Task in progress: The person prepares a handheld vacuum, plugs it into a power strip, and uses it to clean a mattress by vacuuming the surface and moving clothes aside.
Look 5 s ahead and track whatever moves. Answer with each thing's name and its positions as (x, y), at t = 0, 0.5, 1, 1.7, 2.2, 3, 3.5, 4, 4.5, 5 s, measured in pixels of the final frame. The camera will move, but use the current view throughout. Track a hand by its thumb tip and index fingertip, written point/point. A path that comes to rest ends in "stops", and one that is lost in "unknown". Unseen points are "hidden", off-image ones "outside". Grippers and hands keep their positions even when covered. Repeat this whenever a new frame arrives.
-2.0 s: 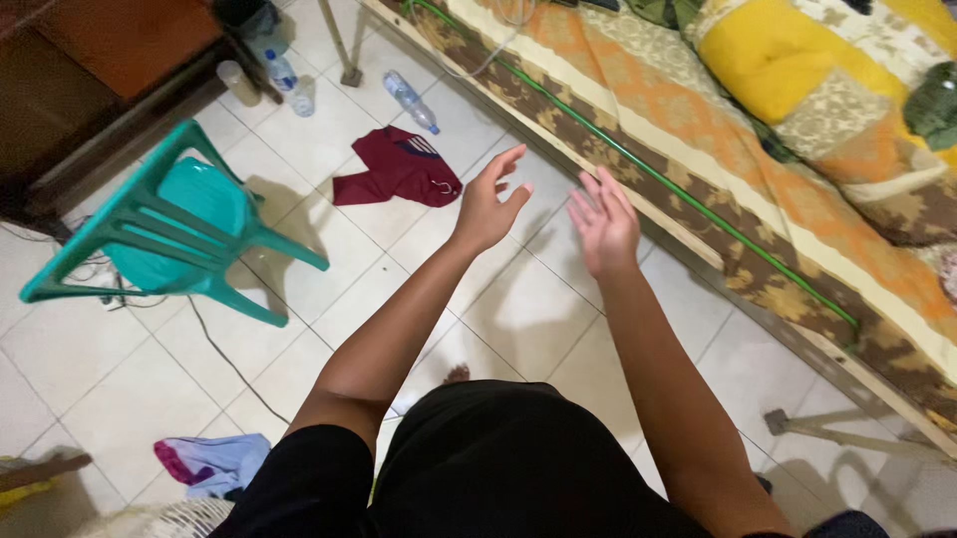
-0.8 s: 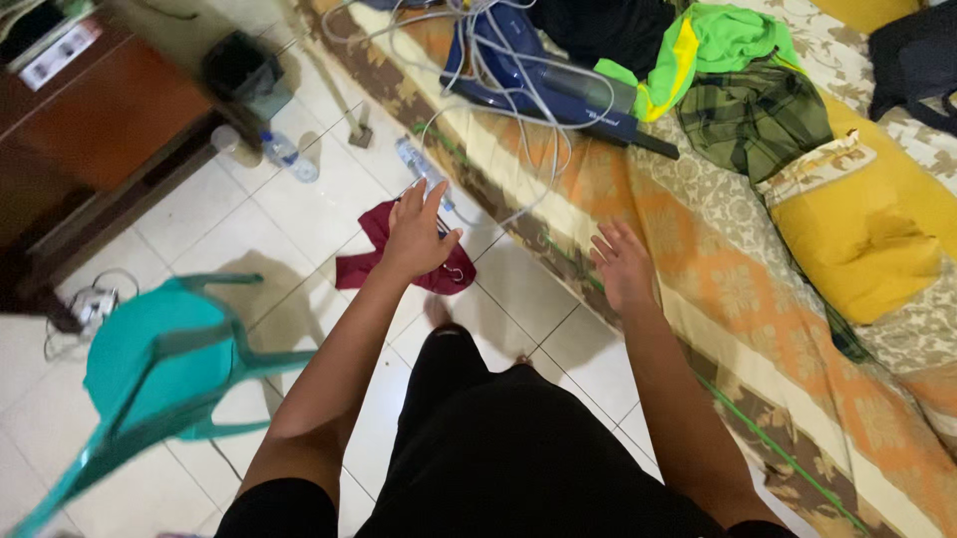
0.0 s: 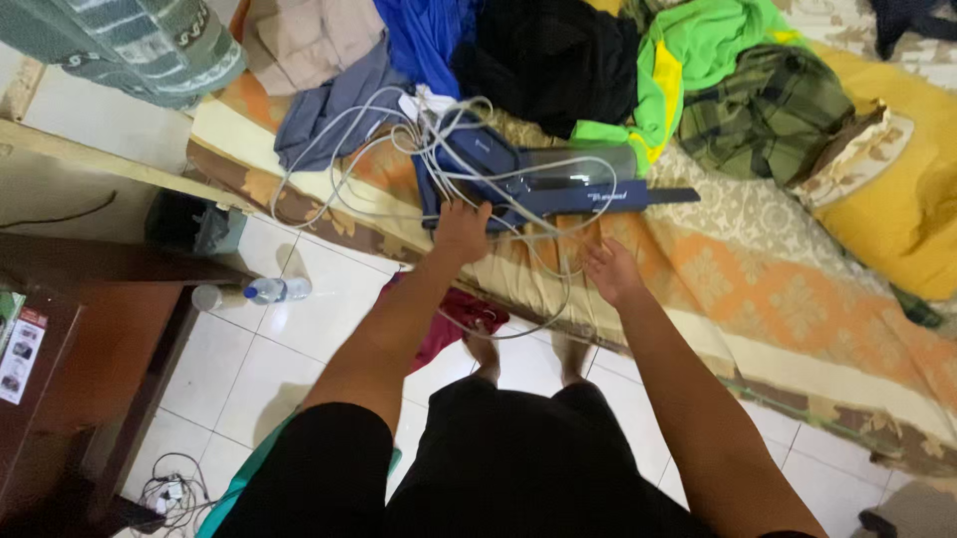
blue handheld vacuum cleaner: (523, 187) (518, 190) (581, 197) (518, 294) (545, 309) (769, 202) (648, 195) (661, 254) (661, 262) (705, 354)
grey power cord with plug: (441, 172) (427, 192) (485, 228) (418, 347) (417, 357) (419, 339) (416, 293) (394, 291) (439, 298) (438, 323)
left hand: (482, 238)/(484, 207) (475, 247)/(480, 230) (504, 298)/(504, 264) (490, 453)/(495, 393) (494, 473)/(503, 413) (404, 366)/(412, 364) (484, 308)/(488, 301) (476, 310)/(471, 296) (489, 353)/(487, 311) (460, 519)/(448, 438)
right hand: (606, 234)/(588, 235) (603, 201)/(588, 206) (644, 175)/(628, 158) (585, 307)/(548, 234) (615, 321)/(551, 251) (906, 192)/(836, 132) (713, 191)/(672, 174) (703, 248)/(676, 239) (665, 230)/(695, 203) (564, 371)/(538, 362)

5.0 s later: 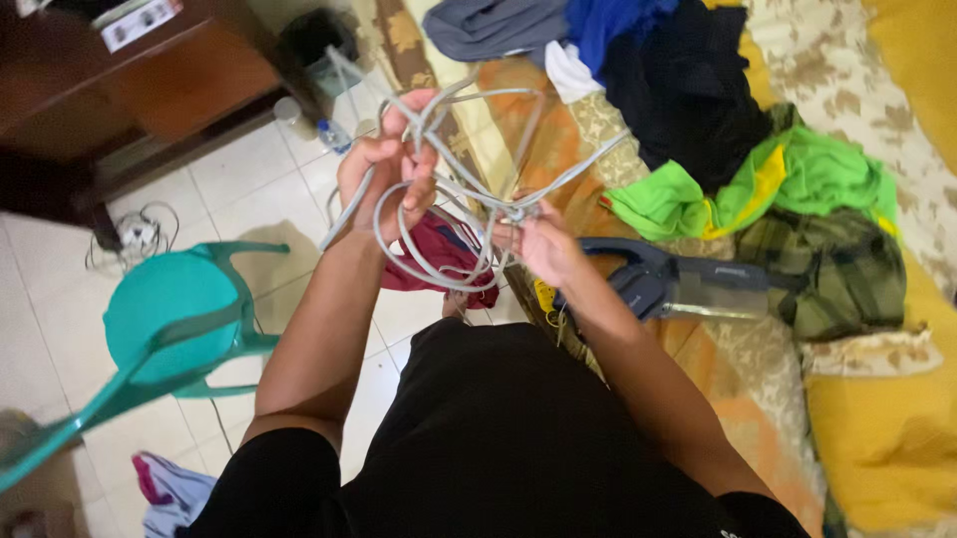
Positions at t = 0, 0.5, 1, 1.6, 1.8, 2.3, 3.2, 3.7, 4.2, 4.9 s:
blue handheld vacuum cleaner: (670, 284) (670, 284) (670, 284) (670, 284) (670, 284) (646, 271) (513, 298) (231, 408) outside outside
grey power cord with plug: (456, 194) (454, 243) (495, 205) (520, 239) (536, 239) (552, 229) (338, 372) outside outside outside
left hand: (394, 141)/(430, 99) (358, 225)/(377, 220) (385, 247)/(387, 260) (474, 273)/(489, 218) (535, 251)/(543, 237) (562, 238)/(549, 230) (394, 363)/(386, 349) (185, 518)/(227, 483) outside outside
right hand: (523, 223)/(510, 204) (625, 176)/(637, 166) (712, 196)/(732, 186) (502, 242)/(521, 228) (539, 259)/(567, 242) (675, 290)/(657, 290) (539, 280)/(541, 255) (332, 302)/(325, 279) (105, 410)/(96, 351) outside

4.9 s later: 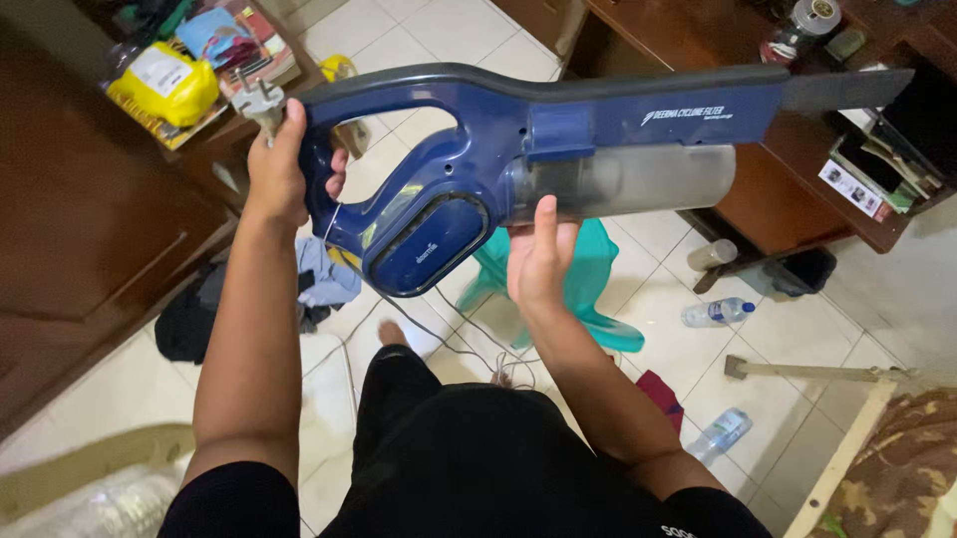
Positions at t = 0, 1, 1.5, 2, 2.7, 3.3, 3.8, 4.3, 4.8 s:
blue handheld vacuum cleaner: (501, 157) (414, 181) (485, 194) (499, 219) (471, 221) (395, 216) stops
grey power cord with plug: (260, 105) (349, 142) (407, 171) (429, 192) (406, 206) (343, 164) (303, 123) (259, 207) (303, 303)
white power strip: hidden hidden (429, 133) (429, 133) (429, 133) (429, 133) (313, 128) (261, 125) (281, 113)
left hand: (293, 99)/(325, 118) (370, 153)/(376, 170) (416, 177)/(415, 194) (437, 199)/(437, 210) (414, 213)/(408, 209) (319, 147)/(338, 169) (309, 151)/(291, 123) (251, 137)/(249, 121) (240, 113)/(251, 73)
right hand: (550, 201)/(564, 170) (507, 230)/(498, 211) (512, 240)/(502, 232) (518, 260)/(513, 255) (499, 266)/(506, 281) (326, 180)/(324, 180) (291, 142)/(279, 143) (242, 218)/(231, 225) (282, 327)/(283, 321)

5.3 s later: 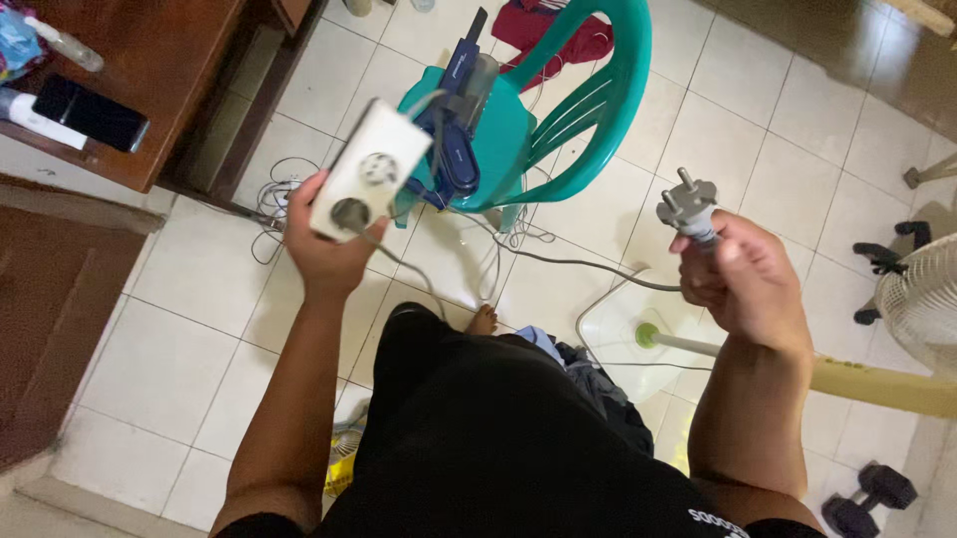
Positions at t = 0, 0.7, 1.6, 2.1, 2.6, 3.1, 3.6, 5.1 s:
grey power cord with plug: (688, 206) (568, 155) (488, 95) (494, 100) (511, 114) (499, 177) (485, 231) (386, 218)
white power strip: (371, 172) (470, 129) (439, 97) (454, 104) (473, 110) (465, 176) (455, 219) (381, 220)
left hand: (385, 220)/(328, 174) (492, 182)/(433, 118) (461, 160)/(390, 108) (474, 170)/(407, 118) (487, 185)/(435, 137) (448, 162)/(463, 141) (442, 226)/(457, 192) (353, 215)/(351, 183)
right hand: (732, 242)/(681, 249) (596, 161)/(590, 191) (513, 97)/(559, 139) (503, 108)/(548, 140) (507, 120)/(548, 150) (504, 196)/(540, 205) (492, 253)/(521, 259) (363, 228)/(388, 240)

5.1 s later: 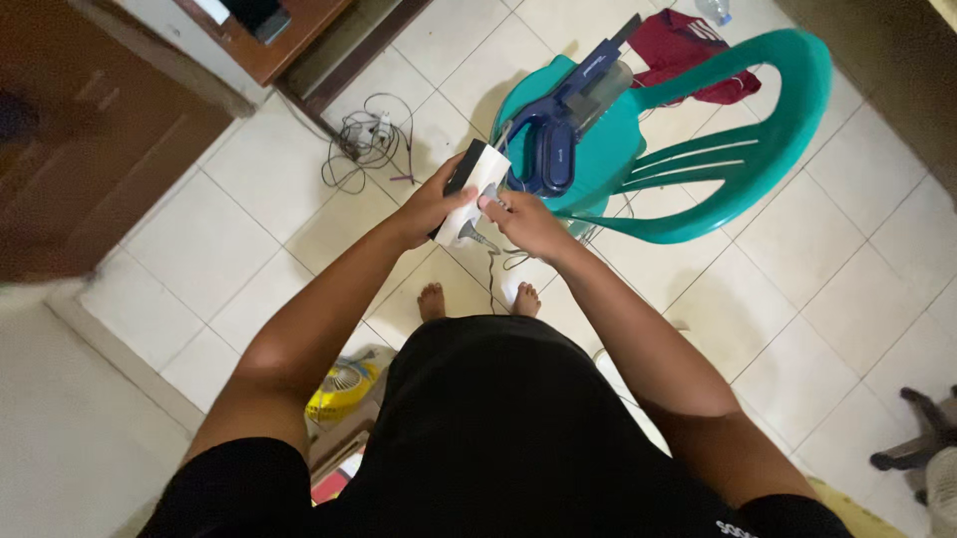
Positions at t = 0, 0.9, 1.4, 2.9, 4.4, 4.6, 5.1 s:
blue handheld vacuum cleaner: (565, 117) (565, 117) (565, 117) (687, 169) (869, 179) (874, 143) (849, 73)
grey power cord with plug: (489, 197) (469, 263) (417, 250) (417, 250) (417, 250) hidden hidden
white power strip: (470, 194) (445, 238) (412, 228) hidden (563, 270) stops
left hand: (476, 189)/(474, 154) (444, 237)/(425, 228) (416, 222)/(400, 220) (548, 255)/(540, 234) (912, 206)/(882, 210) (917, 185)/(882, 189) (896, 204)/(876, 164)
right hand: (481, 203)/(494, 221) (473, 251)/(472, 239) (442, 231)/(440, 216) (768, 191)/(745, 182) (953, 167)/(904, 146) outside/(912, 106) (734, 175)/(694, 170)

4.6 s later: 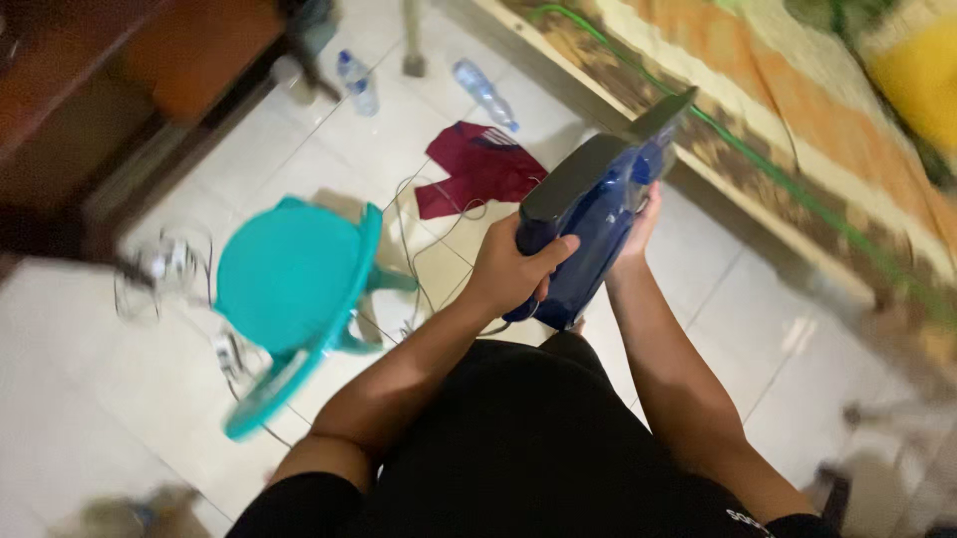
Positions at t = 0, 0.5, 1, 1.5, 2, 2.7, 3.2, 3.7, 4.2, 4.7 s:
blue handheld vacuum cleaner: (601, 202) (528, 134) (362, 244) (358, 241) (458, 202) (569, 152) (622, 213) (590, 217) (612, 200) (604, 197)
left hand: (577, 242)/(558, 246) (526, 264)/(510, 222) (404, 425)/(385, 421) (357, 400)/(334, 387) (449, 361)/(426, 337) (560, 358)/(539, 338) (602, 317)/(629, 286) (507, 232)/(544, 238) (513, 245)/(557, 248) (518, 207)/(556, 224)
right hand: (660, 182)/(618, 170) (467, 232)/(442, 227) (456, 285)/(456, 281) (629, 223)/(642, 209) (873, 268)/(898, 276) (652, 172)/(606, 177) (690, 161)/(639, 162) (685, 193)/(635, 176) (697, 164)/(649, 151) (701, 165)/(646, 155)

